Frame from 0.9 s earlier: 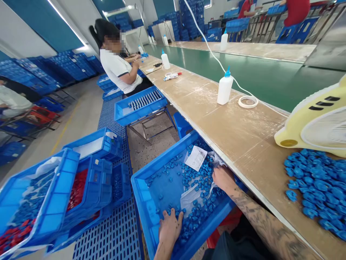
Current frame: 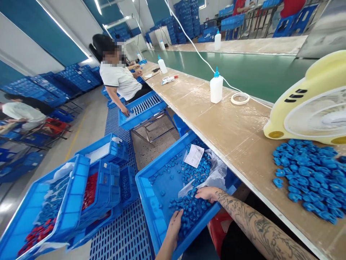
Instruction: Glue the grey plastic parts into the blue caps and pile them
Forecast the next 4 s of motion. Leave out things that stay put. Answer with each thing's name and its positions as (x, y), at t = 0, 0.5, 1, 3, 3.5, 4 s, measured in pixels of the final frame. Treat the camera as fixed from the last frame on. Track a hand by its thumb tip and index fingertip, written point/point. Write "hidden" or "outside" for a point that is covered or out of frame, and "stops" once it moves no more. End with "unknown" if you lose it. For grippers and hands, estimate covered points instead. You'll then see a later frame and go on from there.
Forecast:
handful of blue caps: (190, 208) (197, 194) (204, 170) hidden hidden hidden
left hand: (181, 207)/(182, 207) (196, 182)/(198, 182) (197, 164)/(198, 156) unknown
right hand: (194, 195)/(195, 191) (190, 186)/(192, 183) (210, 166)/(205, 161) unknown

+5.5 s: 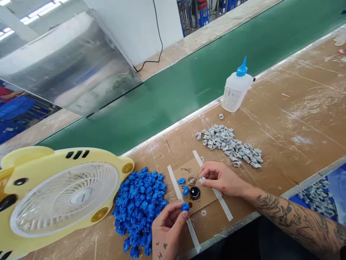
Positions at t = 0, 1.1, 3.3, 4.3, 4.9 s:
blue plastic cap: (185, 207) (189, 197) (190, 150) stops
grey plastic part: (202, 180) (200, 182) (194, 151) stops
blue plastic cap: hidden hidden (172, 222) (190, 206) (190, 197)
grey plastic part: hidden hidden (232, 159) (211, 180) (209, 183)
left hand: (186, 211)/(183, 204) (194, 198)/(189, 193) (173, 224)/(169, 223) (189, 207)/(185, 199) (190, 200)/(191, 193)
right hand: (198, 184)/(199, 181) (202, 184)/(199, 185) (240, 165)/(237, 175) (212, 181)/(209, 185) (213, 183)/(213, 189)

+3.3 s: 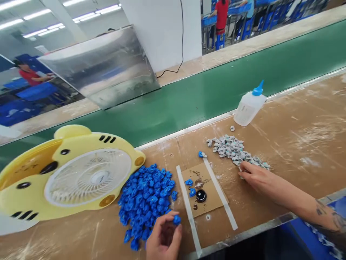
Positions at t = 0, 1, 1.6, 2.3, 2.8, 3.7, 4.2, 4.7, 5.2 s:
blue plastic cap: (177, 220) (197, 206) (197, 198) (198, 197) (197, 203) (198, 165) (196, 159) stops
grey plastic part: (240, 169) (218, 185) (216, 188) (210, 191) (201, 203) (201, 165) (199, 160) stops
left hand: (179, 221)/(174, 220) (196, 207)/(191, 200) (195, 201)/(196, 195) (198, 198)/(192, 196) (202, 202)/(197, 201) (167, 223)/(172, 214) unknown
right hand: (247, 176)/(243, 185) (219, 187)/(215, 190) (219, 189)/(218, 195) (212, 193)/(205, 197) (203, 204)/(200, 210) (200, 167)/(200, 171) (221, 151)/(220, 154) (222, 155)/(222, 161) (221, 182)/(211, 185)

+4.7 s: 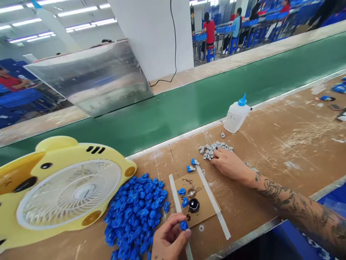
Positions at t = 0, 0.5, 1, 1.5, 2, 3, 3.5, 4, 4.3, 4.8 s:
blue plastic cap: hidden (187, 219) (189, 210) (193, 206) (191, 207) (186, 176) (187, 170) stops
grey plastic part: hidden (210, 190) (212, 188) (210, 191) (207, 196) (189, 175) (190, 170) stops
blue plastic cap: hidden hidden hidden hidden hidden hidden hidden (180, 227) (188, 212) (188, 212)
grey plastic part: hidden hidden hidden hidden hidden hidden hidden hidden (210, 184) (217, 191)
right hand: (216, 161)/(216, 168) (215, 190)/(206, 193) (215, 189)/(208, 193) (211, 193)/(211, 199) (209, 196)/(207, 201) (189, 177)/(190, 180) (203, 164)/(204, 166) (216, 164)/(218, 170) (211, 186)/(214, 192) (219, 195)/(215, 192)

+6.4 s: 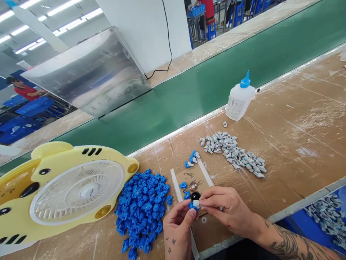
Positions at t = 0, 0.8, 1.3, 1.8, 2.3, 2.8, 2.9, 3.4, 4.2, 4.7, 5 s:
blue plastic cap: (192, 206) (181, 172) (182, 167) stops
grey plastic part: (196, 204) (183, 170) (186, 167) stops
blue plastic cap: hidden hidden hidden hidden (188, 205) (193, 201) (192, 201) (190, 203) (188, 206) (175, 172) (176, 171)
grey plastic part: hidden hidden hidden (208, 159) (214, 179) (216, 181) (216, 181) (206, 191) (190, 207) (182, 180) (179, 170)
left hand: (194, 208)/(191, 202) (148, 237)/(147, 227) unknown
right hand: (201, 205)/(195, 212) (183, 172)/(187, 176) (206, 154)/(206, 156) (212, 158)/(213, 163) (221, 176)/(221, 183) (220, 182)/(218, 187) (219, 183)/(218, 188) (209, 191)/(205, 194) (191, 206)/(188, 209) (176, 171)/(180, 173) (201, 158)/(202, 160)

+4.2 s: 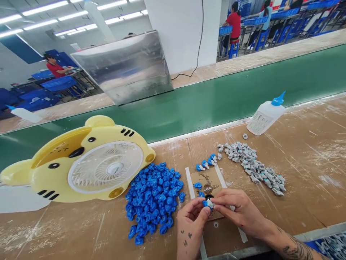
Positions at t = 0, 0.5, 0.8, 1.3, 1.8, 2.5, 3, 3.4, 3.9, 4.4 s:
blue plastic cap: (206, 204) (191, 170) stops
grey plastic part: (210, 204) (200, 179) (195, 169) stops
blue plastic cap: hidden hidden (182, 199) (200, 202) (203, 202) (207, 202) (206, 200) (209, 207) (189, 186) hidden
grey plastic part: hidden hidden hidden hidden hidden (229, 183) (225, 195) (215, 206) (195, 186) hidden
left hand: (207, 206)/(205, 199) (170, 192)/(181, 185) (183, 202)/(183, 194) (199, 206)/(197, 200) (205, 205)/(203, 201) (208, 203)/(209, 198) (209, 201)/(201, 197) (213, 209)/(207, 203) (192, 188)/(192, 183) (189, 168)/(196, 165)
right hand: (212, 203)/(206, 207) (193, 169)/(195, 172) (220, 162)/(220, 164) (237, 165)/(232, 169) (231, 178)/(234, 184) (237, 187)/(233, 190) (230, 195)/(221, 198) (220, 207)/(211, 208) (215, 191)/(208, 188) (251, 176)/(245, 181)

